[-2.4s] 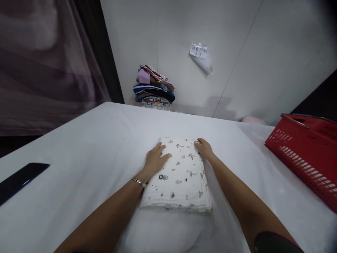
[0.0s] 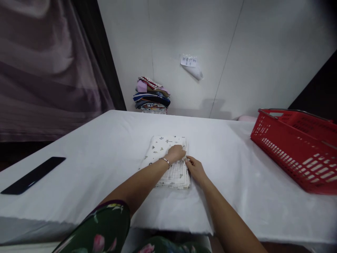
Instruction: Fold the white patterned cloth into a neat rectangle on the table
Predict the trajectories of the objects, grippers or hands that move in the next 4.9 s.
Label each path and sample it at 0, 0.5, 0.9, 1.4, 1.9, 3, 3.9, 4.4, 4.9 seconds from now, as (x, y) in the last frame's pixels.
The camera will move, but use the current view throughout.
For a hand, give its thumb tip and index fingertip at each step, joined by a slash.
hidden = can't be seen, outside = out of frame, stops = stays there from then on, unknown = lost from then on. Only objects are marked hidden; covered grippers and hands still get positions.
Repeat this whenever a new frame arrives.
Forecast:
left hand: (184, 152)/(182, 151) (185, 148)/(183, 148) (186, 151)/(184, 147) (183, 148)/(181, 149) (187, 154)/(183, 147) (150, 163)/(147, 157) (147, 171)/(144, 162) (140, 183)/(147, 178) (148, 183)/(150, 181)
right hand: (186, 160)/(184, 157) (187, 159)/(185, 157) (187, 160)/(186, 160) (185, 161)/(185, 164) (183, 165)/(186, 167) (183, 172)/(188, 178) (186, 170)/(189, 172) (185, 176)/(187, 176) (184, 157)/(186, 158)

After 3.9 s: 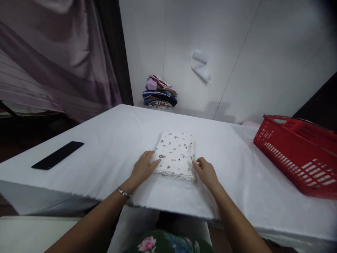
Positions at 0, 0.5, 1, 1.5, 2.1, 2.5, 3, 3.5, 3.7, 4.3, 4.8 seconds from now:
left hand: (159, 161)/(155, 153) (152, 171)/(157, 167) (160, 171)/(161, 169) (159, 154)/(159, 151) stops
right hand: (193, 163)/(196, 166) (192, 168)/(193, 169) (191, 152)/(192, 154) (190, 144)/(194, 143) (190, 138)/(193, 140) (191, 137)/(193, 139) (192, 136)/(191, 137) (191, 139)/(194, 138) (189, 148)/(195, 145) (191, 153)/(193, 155) (192, 154)/(193, 157)

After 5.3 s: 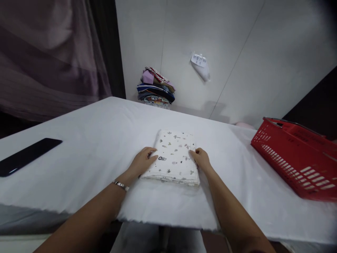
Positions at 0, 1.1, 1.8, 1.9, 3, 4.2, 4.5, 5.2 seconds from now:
white patterned cloth: (174, 157) (174, 157) (174, 156) (174, 156) (175, 156) (170, 161) (167, 157) (166, 156)
left hand: (157, 156)/(157, 151) (156, 156)/(157, 152) (157, 157)/(157, 151) (157, 157)/(157, 151) (157, 157)/(157, 151) (153, 159)/(152, 152) (187, 195)/(182, 185) (184, 194)/(181, 189)
right hand: (191, 151)/(194, 154) (193, 140)/(193, 141) (193, 157)/(196, 157) (193, 161)/(197, 161) (197, 172)/(200, 178) (187, 170)/(191, 178) (196, 146)/(196, 148) (193, 141)/(194, 143)

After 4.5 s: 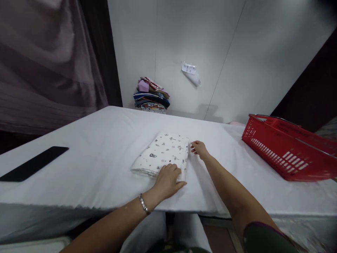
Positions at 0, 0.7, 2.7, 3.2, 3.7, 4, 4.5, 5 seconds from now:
white patterned cloth: (166, 155) (165, 155) (175, 151) (183, 169) (178, 171) (178, 172) (175, 173) (178, 170)
left hand: (185, 184)/(181, 177) (183, 184)/(180, 180) (178, 173)/(190, 167) (157, 160)/(158, 153) (153, 160)/(153, 157) (153, 160)/(151, 161) (148, 158)/(145, 163) (149, 159)/(148, 160)
right hand: (191, 143)/(191, 145) (189, 140)/(190, 142) (194, 133)/(193, 127) (181, 129)/(183, 128) (179, 141)/(174, 139) (177, 143)/(173, 144) (175, 142)/(172, 143) (183, 139)/(180, 136)

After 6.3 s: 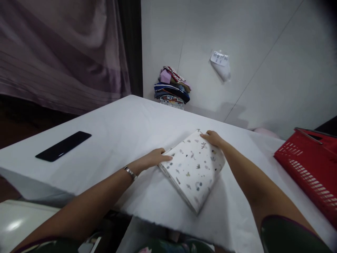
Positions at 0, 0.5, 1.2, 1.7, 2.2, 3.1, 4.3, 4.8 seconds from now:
white patterned cloth: (194, 169) (186, 148) (189, 142) (187, 142) (186, 146) (193, 154) stops
left hand: (171, 158)/(168, 157) (172, 137)/(167, 140) (168, 141)/(165, 138) (165, 141)/(164, 138) (165, 141)/(164, 139) (177, 159)/(173, 157) (178, 161)/(174, 160) (178, 161)/(174, 160)
right hand: (201, 135)/(204, 136) (188, 129)/(189, 125) (176, 151)/(176, 144) (183, 158)/(183, 150) (201, 144)/(210, 140) (185, 139)/(185, 136) (184, 131)/(186, 129) (182, 130)/(184, 131)

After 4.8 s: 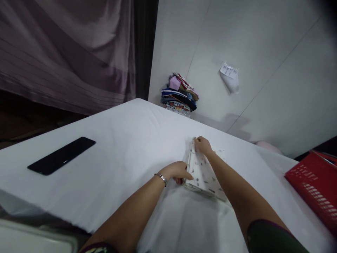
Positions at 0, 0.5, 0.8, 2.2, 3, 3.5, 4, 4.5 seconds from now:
white patterned cloth: (206, 172) (207, 167) (207, 166) (211, 172) (210, 175) (211, 176) (213, 178) (218, 185)
left hand: (192, 180)/(186, 177) (192, 179)/(187, 176) (193, 179)/(185, 177) (196, 163)/(191, 162) (199, 157)/(194, 151) (203, 162)/(194, 162) (206, 163)/(202, 164) (206, 168)/(207, 174)
right hand: (193, 142)/(195, 142) (190, 157)/(190, 149) (195, 167)/(195, 157) (227, 173)/(231, 164) (226, 167)/(231, 163) (227, 174)/(225, 175) (230, 176)/(227, 174) (233, 181)/(229, 175)

